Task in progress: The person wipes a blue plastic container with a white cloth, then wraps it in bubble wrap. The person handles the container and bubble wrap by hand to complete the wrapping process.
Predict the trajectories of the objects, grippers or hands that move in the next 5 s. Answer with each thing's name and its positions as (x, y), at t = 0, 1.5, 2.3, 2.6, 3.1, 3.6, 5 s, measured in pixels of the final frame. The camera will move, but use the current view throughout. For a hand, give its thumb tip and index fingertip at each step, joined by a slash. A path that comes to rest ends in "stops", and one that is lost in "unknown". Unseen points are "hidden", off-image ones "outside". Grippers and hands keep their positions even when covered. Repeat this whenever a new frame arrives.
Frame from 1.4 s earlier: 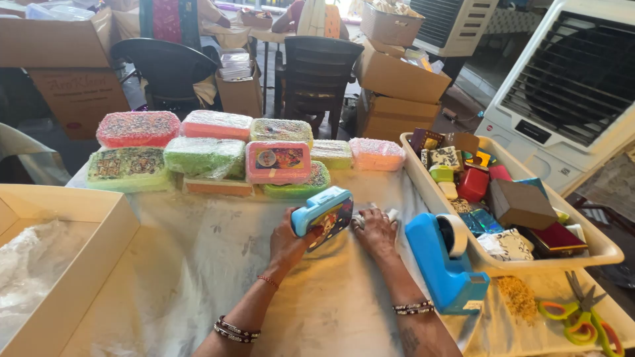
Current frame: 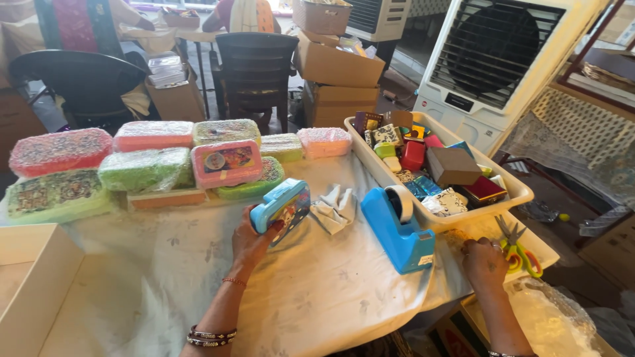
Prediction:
blue plastic lunch box with cartoon lid: (282, 209) (284, 207) (287, 208) (291, 210) (295, 210) (298, 212) (300, 211)
white wiping cloth: (333, 209) (333, 209) (332, 200) (318, 191) (325, 203) (286, 197) (330, 204)
left hand: (282, 223)/(259, 206) (285, 223)/(260, 207) (286, 223)/(264, 206) (293, 229)/(274, 206) (296, 233)/(278, 207) stops

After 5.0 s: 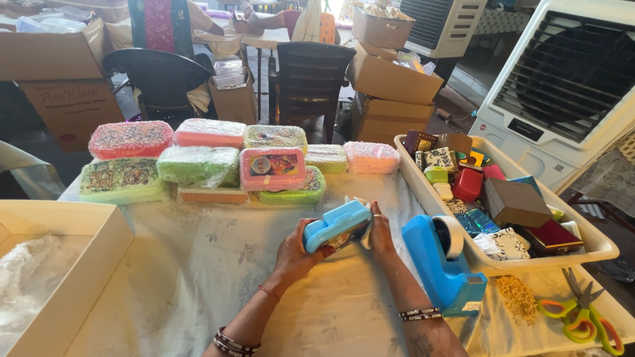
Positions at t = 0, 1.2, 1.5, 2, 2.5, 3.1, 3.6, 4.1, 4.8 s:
blue plastic lunch box with cartoon lid: (338, 227) (324, 230) (331, 237) (334, 225) (321, 210) (329, 227) (333, 234) (347, 237) (323, 220)
white wiping cloth: (369, 224) (365, 230) (359, 212) (370, 213) (345, 227) (362, 213) (361, 210) (331, 219) (364, 219)
left hand: (333, 249)/(317, 224) (304, 220)/(305, 216) (311, 224)/(312, 219) (318, 234)/(312, 224) (320, 233)/(309, 217) (315, 236)/(299, 210) (332, 250)/(314, 212) (339, 264)/(328, 228) (316, 234)/(295, 206)
right hand: (376, 202)/(359, 205) (360, 207)/(346, 204) (367, 202)/(347, 200) (363, 205)/(355, 200) (334, 219)/(330, 210) (357, 209)/(355, 207) (358, 213)/(362, 206) (326, 229)/(328, 215) (364, 205)/(351, 214)

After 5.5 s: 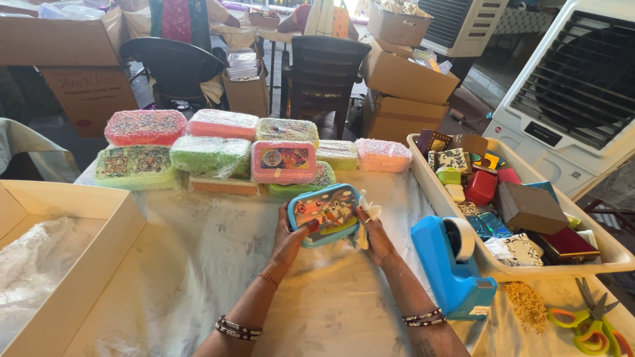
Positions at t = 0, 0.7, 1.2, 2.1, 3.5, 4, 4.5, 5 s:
blue plastic lunch box with cartoon lid: (325, 215) (341, 224) (333, 219) (334, 230) (316, 207) (332, 214) (347, 223) (339, 232)
white wiping cloth: (366, 218) (373, 207) (372, 207) (361, 203) (361, 206) (372, 200) (302, 228) (362, 194)
left hand: (315, 224)/(301, 200) (332, 238)/(318, 211) (320, 225)/(311, 210) (321, 226)/(319, 217) (307, 214)/(294, 204) (308, 218)/(297, 204) (322, 251)/(314, 217) (334, 248)/(328, 217)
right hand: (363, 207)/(349, 207) (368, 203)/(353, 204) (365, 204)/(362, 201) (358, 210)/(357, 205) (361, 209)/(355, 209) (364, 204)/(362, 198) (316, 247)/(306, 217) (359, 210)/(363, 193)

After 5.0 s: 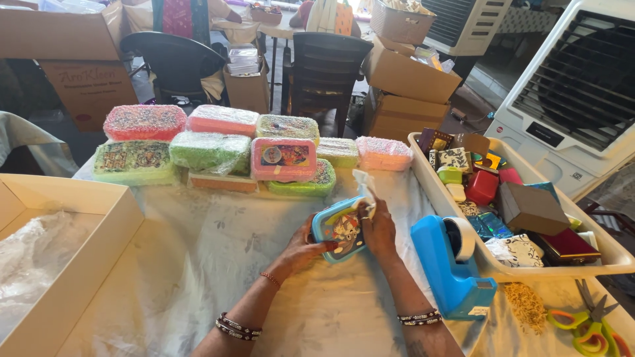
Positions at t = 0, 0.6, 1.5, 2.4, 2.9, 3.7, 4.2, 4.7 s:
blue plastic lunch box with cartoon lid: (342, 230) (334, 220) (341, 227) (331, 229) (325, 222) (319, 216) (335, 235) (324, 216)
white wiping cloth: (365, 193) (373, 204) (370, 201) (362, 208) (367, 216) (361, 219) (360, 204) (364, 213)
left hand: (337, 246)/(332, 215) (313, 217)/(309, 203) (330, 237)/(324, 213) (304, 212)/(308, 207) (301, 211)/(300, 203) (299, 210)/(294, 200) (316, 223)/(313, 211) (309, 218)/(299, 209)
right hand: (362, 209)/(367, 192) (370, 208)/(369, 207) (373, 203)/(366, 203) (373, 202)/(355, 203) (368, 205)/(353, 207) (365, 205)/(346, 203) (380, 199)/(359, 201) (367, 201)/(350, 202)

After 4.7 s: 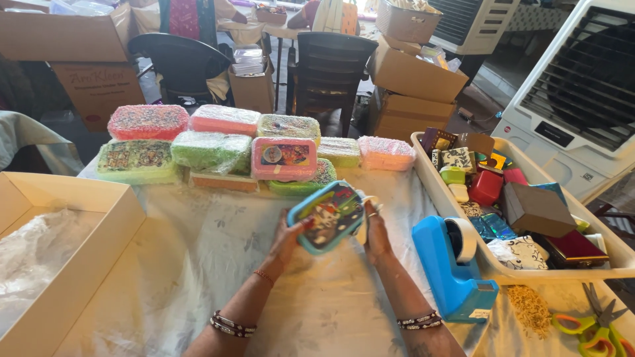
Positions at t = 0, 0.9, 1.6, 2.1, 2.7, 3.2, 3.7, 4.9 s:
blue plastic lunch box with cartoon lid: (326, 216) (328, 225) (336, 216) (346, 228) (341, 226) (342, 229) (335, 221) (330, 215)
white wiping cloth: (367, 213) (362, 203) (373, 205) (314, 218) (374, 201) (349, 205) (374, 214) (372, 218)
left hand: (312, 218)/(302, 209) (315, 217)/(302, 198) (321, 224)/(308, 208) (324, 238)/(321, 212) (330, 238)/(317, 206) (333, 241)/(325, 207) (318, 217)/(308, 204) (313, 220)/(295, 198)
right hand: (370, 202)/(354, 202) (365, 208)/(359, 203) (374, 201)/(366, 201) (315, 245)/(313, 215) (372, 210)/(378, 200) (348, 216)/(351, 198) (378, 203)/(363, 207) (373, 203)/(361, 202)

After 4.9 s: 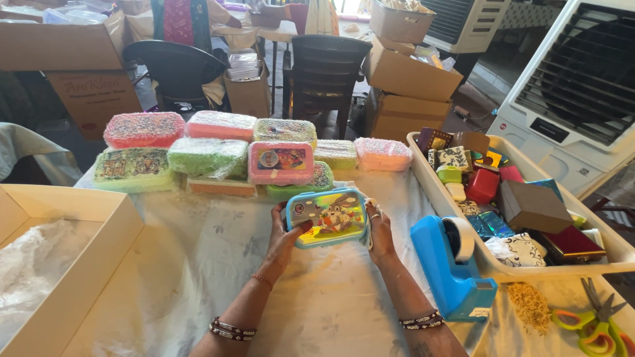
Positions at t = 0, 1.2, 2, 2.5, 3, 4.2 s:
blue plastic lunch box with cartoon lid: (327, 217) (339, 236) (333, 228) (337, 230) (319, 215) (318, 209)
white wiping cloth: (369, 219) (362, 208) (354, 200) (351, 197) (364, 212) (359, 227)
left hand: (310, 223)/(291, 201) (325, 240)/(315, 212) (314, 227)/(307, 208) (315, 231)/(310, 210) (308, 220)/(288, 199) (303, 215)/(289, 199)

